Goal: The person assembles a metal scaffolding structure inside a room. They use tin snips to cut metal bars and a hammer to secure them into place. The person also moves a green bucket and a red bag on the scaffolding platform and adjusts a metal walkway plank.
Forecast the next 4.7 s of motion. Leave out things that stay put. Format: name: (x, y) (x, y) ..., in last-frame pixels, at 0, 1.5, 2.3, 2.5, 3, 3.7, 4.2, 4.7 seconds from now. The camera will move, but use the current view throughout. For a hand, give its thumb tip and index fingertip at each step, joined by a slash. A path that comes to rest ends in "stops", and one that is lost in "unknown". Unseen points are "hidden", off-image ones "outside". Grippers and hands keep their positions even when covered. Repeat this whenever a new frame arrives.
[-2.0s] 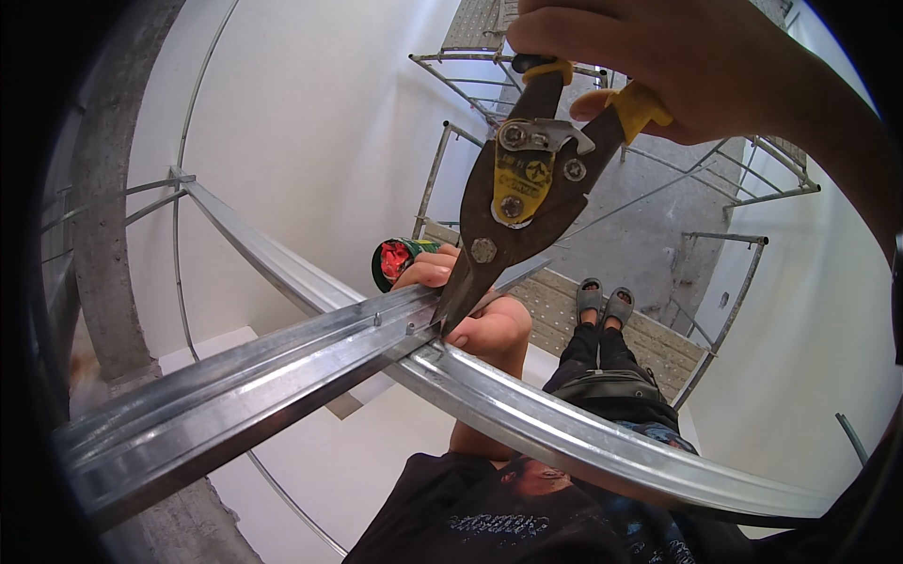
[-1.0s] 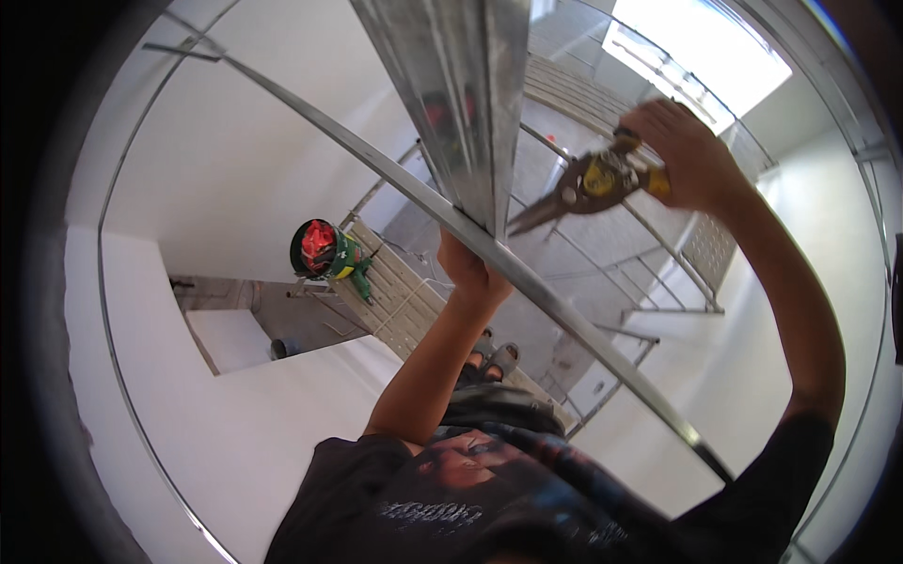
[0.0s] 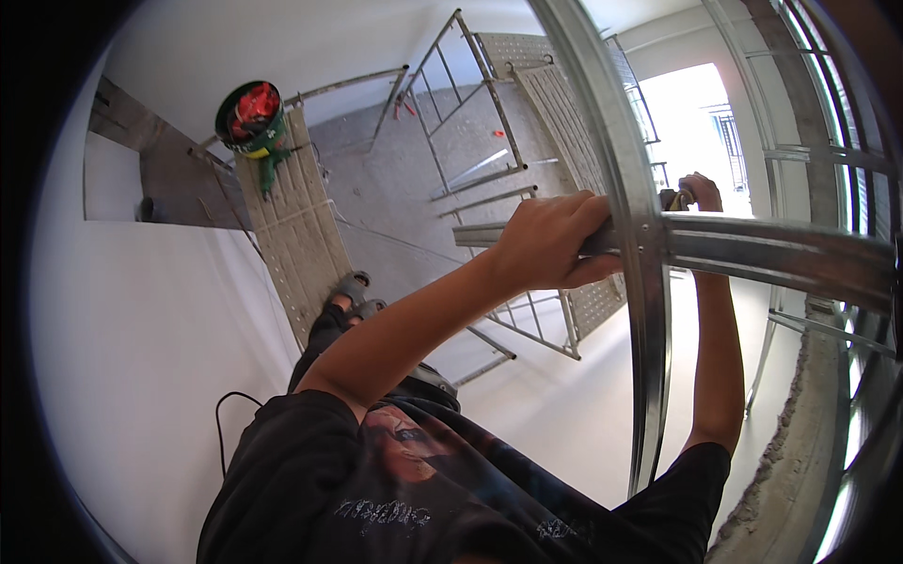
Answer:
yellow-handled tin snips: (674, 199) hidden (757, 245) (770, 320) (491, 291) (513, 243) (509, 235) (501, 229)
galvanized metal channel: (677, 240) (649, 255) (440, 176) (422, 178) (422, 198) (327, 246) (316, 261) (327, 279)
left hand: (624, 269)/(616, 201) (642, 292)/(635, 218) (521, 200)/(490, 168) (528, 214)/(495, 165) (544, 222)/(503, 164) (551, 215)/(499, 163) (554, 216)/(498, 172) (561, 228)/(504, 181)
right hand: (666, 204)/(683, 176) (707, 232)/(722, 203) (757, 322)/(772, 307) (726, 417)/(755, 389) (467, 338)/(481, 326) (480, 274)/(491, 280) (477, 263)/(489, 258) (469, 241)/(478, 240)

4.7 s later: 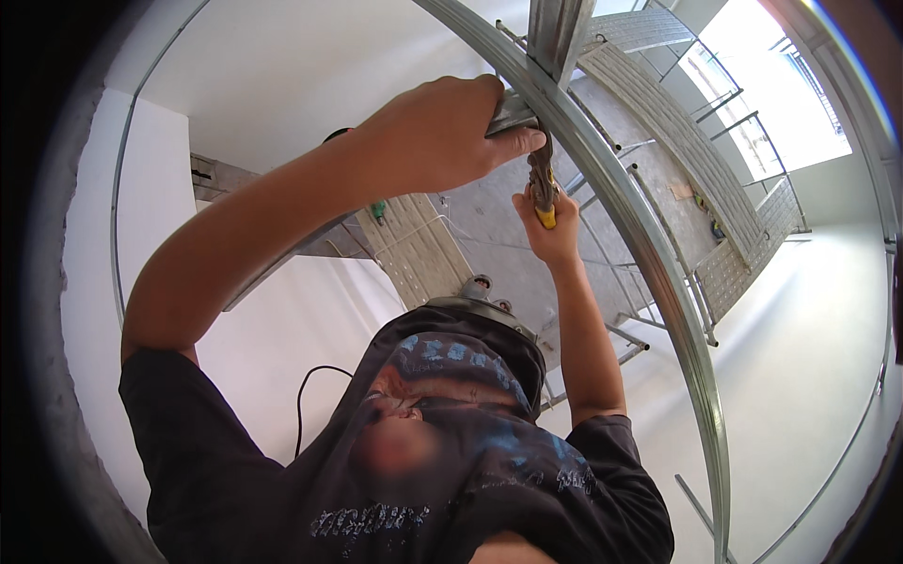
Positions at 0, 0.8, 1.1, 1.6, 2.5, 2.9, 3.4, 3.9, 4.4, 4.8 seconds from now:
yellow-handled tin snips: (543, 180) (544, 183) (546, 178) (544, 202) (614, 277) (568, 253) (413, 246) (344, 280) (397, 251) (460, 260)
wooden-handled claw hammer: hidden hidden hidden hidden hidden hidden hidden hidden (469, 312) (522, 304)
galvanized metal channel: (346, 214) (528, 125) (345, 226) (354, 161) outside hidden hidden hidden hidden hidden
left hand: (533, 138)/(479, 122) (549, 148)/(502, 126) (543, 206)/(529, 141) (289, 173)/(273, 77) outside (477, 27)/outside (417, 201)/(418, 205) (334, 239)/(341, 254) (388, 205)/(394, 222) (480, 255)/(475, 252)
right hand: (515, 197)/(526, 196) (519, 176)/(525, 161) (516, 174)/(527, 176) (528, 228)/(538, 219) (585, 295)/(596, 287) (537, 293)/(545, 272) (472, 259)/(477, 251) (469, 336)/(468, 335) (458, 326)/(462, 316) (518, 306)/(530, 303)

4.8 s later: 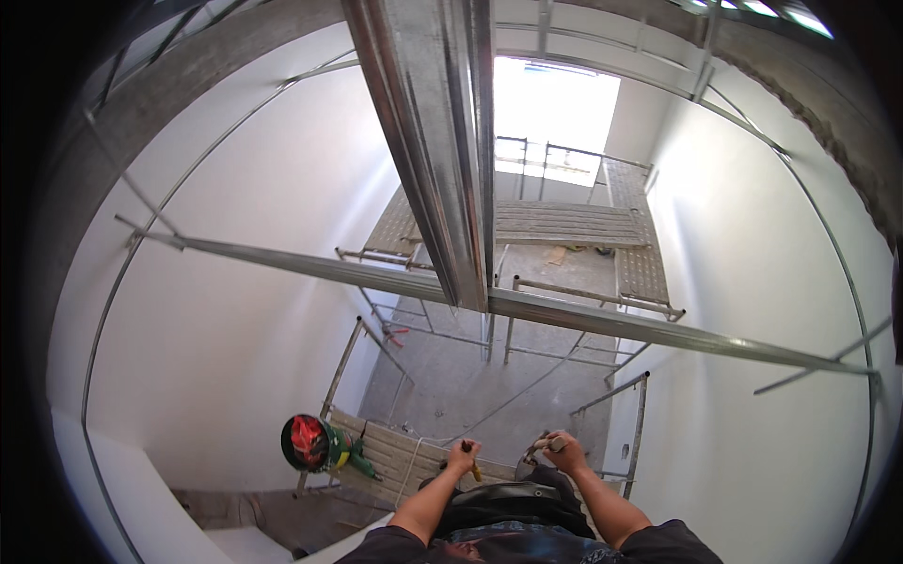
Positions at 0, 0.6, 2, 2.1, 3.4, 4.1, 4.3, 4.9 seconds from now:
wooden-handled claw hammer: (545, 446) (566, 443) (469, 414) (446, 417) (468, 406) (468, 424) (511, 421) outside
galvanized metal channel: (437, 155) (437, 155) (461, 197) (460, 195) (462, 193) (464, 243) (483, 233) (462, 192)
left hand: (482, 443)/(476, 445) (464, 477)/(460, 486) (391, 42)/(486, 103) (385, 39)/(483, 100) (365, 38)/(472, 100) (390, 44)/(467, 89) (450, 137)/(437, 95) (445, 485)/(436, 492)
right hand: (543, 450)/(549, 440) (577, 463)/(574, 449) (492, 400)/(459, 397) (470, 396)/(437, 401) (485, 389)/(460, 393) (488, 402)/(459, 407) (528, 412)/(495, 414) outside

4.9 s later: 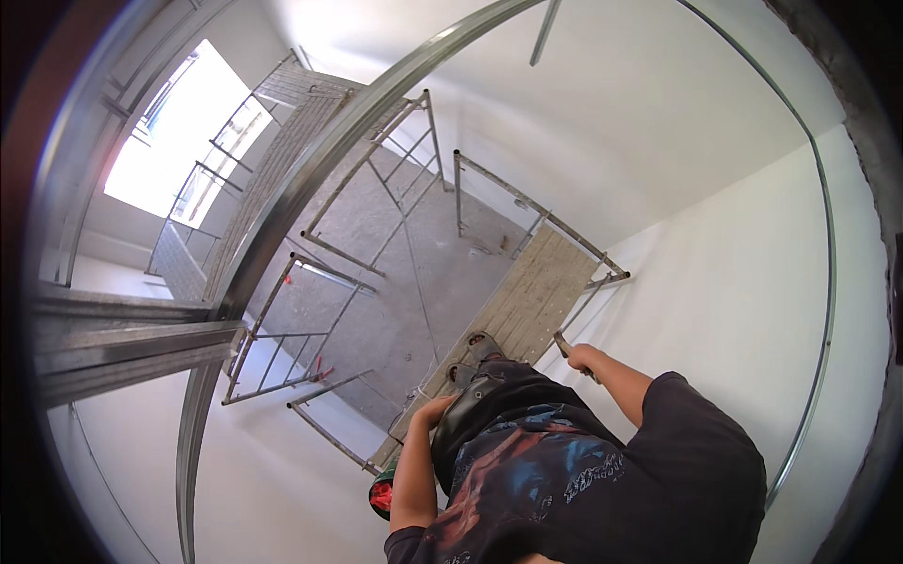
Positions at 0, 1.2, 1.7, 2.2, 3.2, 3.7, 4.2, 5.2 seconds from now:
yellow-handled tin snips: hidden (441, 392) (477, 363) (469, 313) (559, 155) (587, 106) (623, 79) outside
wooden-handled claw hammer: (576, 357) (592, 285) (604, 251) hidden hidden hidden hidden hidden
galvanized metal channel: (545, 28) (545, 28) (545, 28) (545, 28) (545, 28) (545, 28) (545, 28) (494, 81)
left hand: (460, 393)/(467, 403) (427, 387)/(427, 391) (461, 357)/(467, 365) (456, 313)/(458, 318) (550, 154)/(544, 161) (580, 110)/(575, 112) (601, 57)/(593, 72) (566, 7)/(542, 17)
right hand: (573, 364)/(574, 369) (595, 298)/(600, 294) (606, 259)/(605, 254) (568, 250)/(567, 253) (591, 177)/(588, 184) (615, 92)/(578, 63) (641, 91)/(610, 66) outside

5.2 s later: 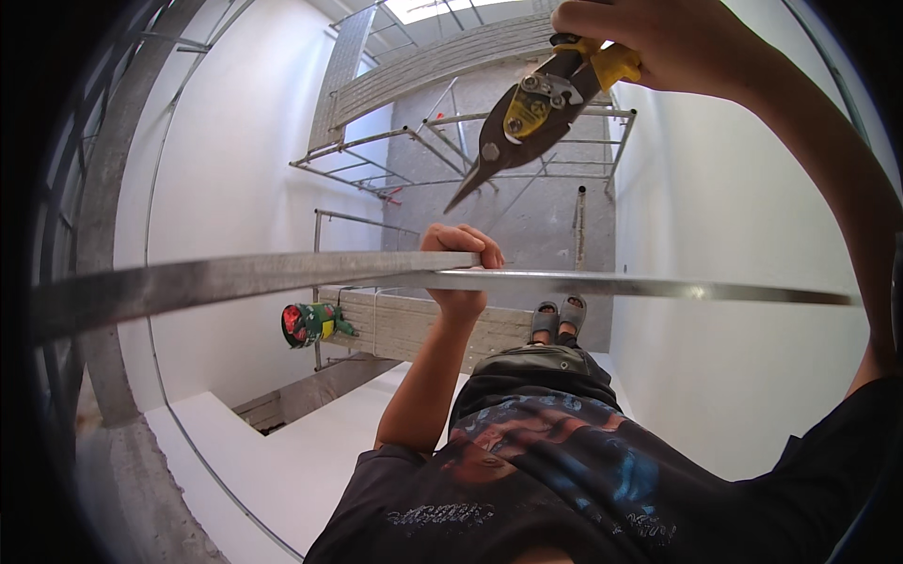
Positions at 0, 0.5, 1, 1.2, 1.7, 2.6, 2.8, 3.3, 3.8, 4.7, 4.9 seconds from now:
yellow-handled tin snips: (533, 113) (498, 156) (474, 167) (473, 167) (484, 152) (522, 67) (465, 69) (467, 51) (505, 47) (494, 5) outside
galvanized metal channel: (339, 269) (374, 284) (384, 276) (380, 281) (366, 301) (465, 118) (485, 115) (508, 63) (539, 30) (571, 17) (576, 18)
left hand: (486, 274)/(468, 244) (463, 303)/(473, 248) (441, 325)/(472, 254) (444, 327)/(474, 253) (467, 296)/(474, 247) (477, 232)/(441, 214) (483, 229)/(428, 208) (482, 221)/(451, 215) (487, 220)/(442, 212) (482, 227)/(441, 203) (486, 227)/(444, 203)
right hand: (607, 58)/(592, 31) (549, 93)/(506, 62) (513, 95)/(471, 71) (495, 93)/(462, 75) (503, 89)/(473, 70) (497, 76)/(452, 61) (497, 69)/(456, 57) (482, 74)/(435, 43) (495, 54)/(443, 29) (555, 55)/(511, 34) (561, 48)/(520, 28)

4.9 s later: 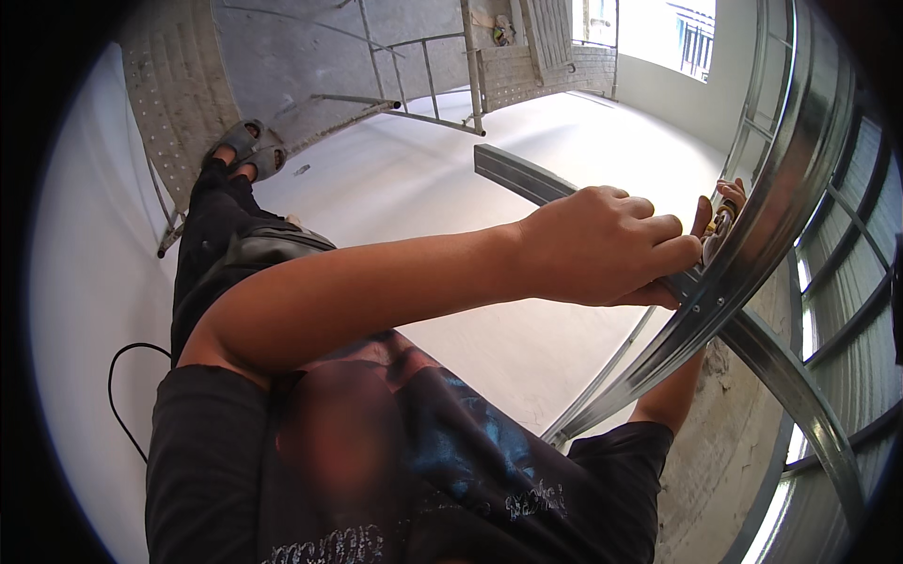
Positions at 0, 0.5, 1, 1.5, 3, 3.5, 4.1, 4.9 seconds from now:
yellow-handled tin snips: (720, 226) (711, 235) (679, 237) (696, 328) (508, 212) (479, 182) (477, 175) (482, 175)
galvanized metal channel: (713, 303) (703, 309) (658, 258) (583, 155) (665, 330) (663, 329) (621, 258) (610, 244)
left hand: (670, 304)/(682, 252) (662, 305)/(671, 253) (604, 257)/(631, 193) (500, 211)/(495, 155) (545, 333)/(536, 287) (545, 339)/(535, 300) (596, 299)/(617, 228) (610, 298)/(640, 224)
right hand: (672, 230)/(697, 220) (687, 227)/(709, 221) (689, 251)/(703, 247) (669, 354)/(688, 351) (478, 259)/(485, 232) (454, 211)/(456, 194) (453, 176)/(472, 138) (465, 158)/(472, 139)

